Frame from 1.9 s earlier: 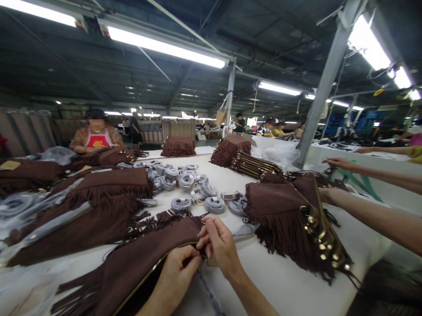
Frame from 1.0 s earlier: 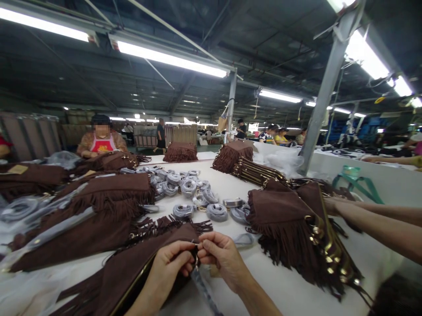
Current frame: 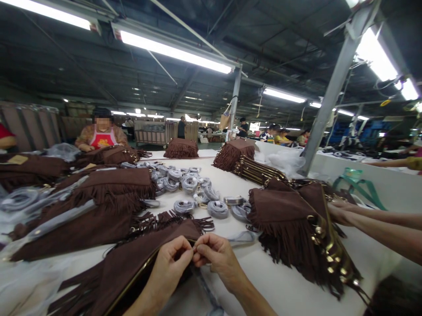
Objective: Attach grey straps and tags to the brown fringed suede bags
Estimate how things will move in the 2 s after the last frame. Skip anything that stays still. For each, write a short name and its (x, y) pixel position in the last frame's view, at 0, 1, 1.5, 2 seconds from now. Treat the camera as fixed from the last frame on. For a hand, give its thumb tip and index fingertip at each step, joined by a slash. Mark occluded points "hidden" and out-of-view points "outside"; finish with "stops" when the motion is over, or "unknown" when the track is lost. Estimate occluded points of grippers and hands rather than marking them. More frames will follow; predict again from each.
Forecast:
brown fringed suede bag: (138, 263) (138, 268) (152, 265) (135, 290)
coiled grey strap: (212, 303) outside hidden hidden
left hand: (195, 250)/(190, 262) (194, 257)/(198, 259) (135, 268)/(137, 276) (122, 293)/(135, 292)
right hand: (195, 246)/(196, 249) (207, 291)/(202, 281) unknown

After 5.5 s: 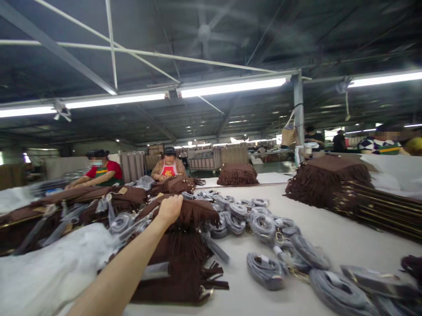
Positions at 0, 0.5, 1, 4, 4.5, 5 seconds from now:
brown fringed suede bag: (188, 213) (216, 284) outside outside stops
brown fringed suede bag: (181, 244) (179, 315) outside hidden hidden hidden

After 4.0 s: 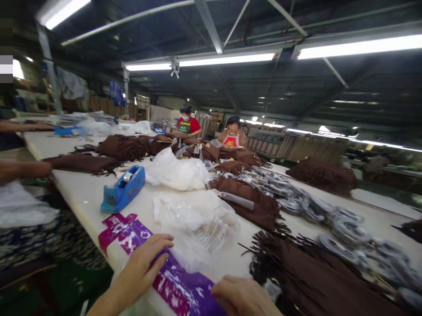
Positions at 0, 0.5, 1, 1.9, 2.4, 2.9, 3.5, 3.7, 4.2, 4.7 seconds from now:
brown fringed suede bag: (316, 281) (316, 281) (316, 281) (316, 281) (316, 281) (316, 281) outside outside outside (409, 313)
left hand: (166, 255)/(175, 248) (184, 222)/(193, 213) (187, 228)/(198, 216) (192, 225)/(201, 216) unknown

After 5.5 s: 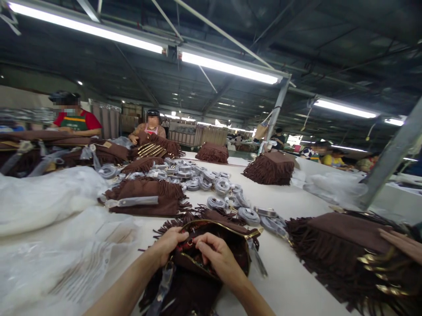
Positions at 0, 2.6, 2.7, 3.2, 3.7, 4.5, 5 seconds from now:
brown fringed suede bag: (208, 248) (230, 224) (229, 226) (219, 232) (215, 234) (209, 244) (210, 239)
coiled grey strap: (274, 225) (252, 210) (241, 208) (229, 204) (195, 196) (172, 212) hidden
left hand: (194, 234)/(190, 237) (242, 223)/(246, 217) (227, 216)/(233, 213) (227, 204)/(230, 205) (197, 198)/(195, 201) (185, 229)/(186, 232) (182, 211)/(177, 225)
right hand: (198, 242)/(197, 249) (377, 199)/(389, 209) (378, 197)/(388, 212) (390, 189)/(402, 213) (231, 235)/(233, 245) (183, 276)/(187, 278) (199, 254)/(196, 259)

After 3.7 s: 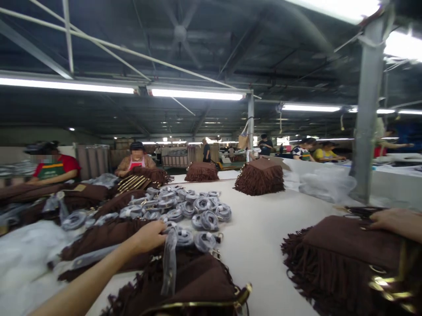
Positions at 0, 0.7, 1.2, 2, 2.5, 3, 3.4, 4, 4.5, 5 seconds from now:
brown fringed suede bag: (191, 285) (183, 307) (177, 305) hidden hidden outside outside outside outside outside
coiled grey strap: (168, 233) (117, 277) hidden hidden hidden hidden outside outside outside hidden
left hand: (168, 236)/(167, 240) (151, 288)/(152, 292) (129, 268)/(127, 290) unknown
right hand: (198, 290)/(204, 304) outside outside (256, 242)/(246, 233) (288, 222)/(276, 212) (169, 293)/(174, 299) (153, 314)/outside outside outside (171, 302)/outside

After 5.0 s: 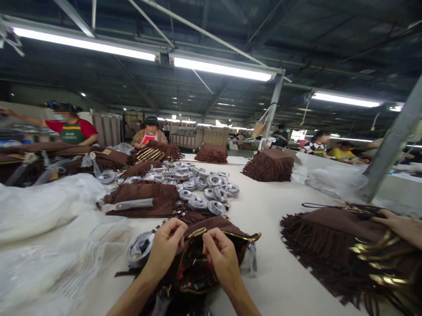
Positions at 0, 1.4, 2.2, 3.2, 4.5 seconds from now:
coiled grey strap: (141, 250) (144, 252) (143, 252) (144, 251) (238, 289)
left hand: (189, 227)/(187, 236) (196, 247)/(198, 249) (191, 253)/(193, 247) (193, 253)/(194, 251) (180, 246)/(185, 255)
right hand: (204, 234)/(205, 247) (199, 241)/(198, 247) (194, 245)/(195, 251) (195, 249)/(195, 259) (249, 294)/(234, 305)

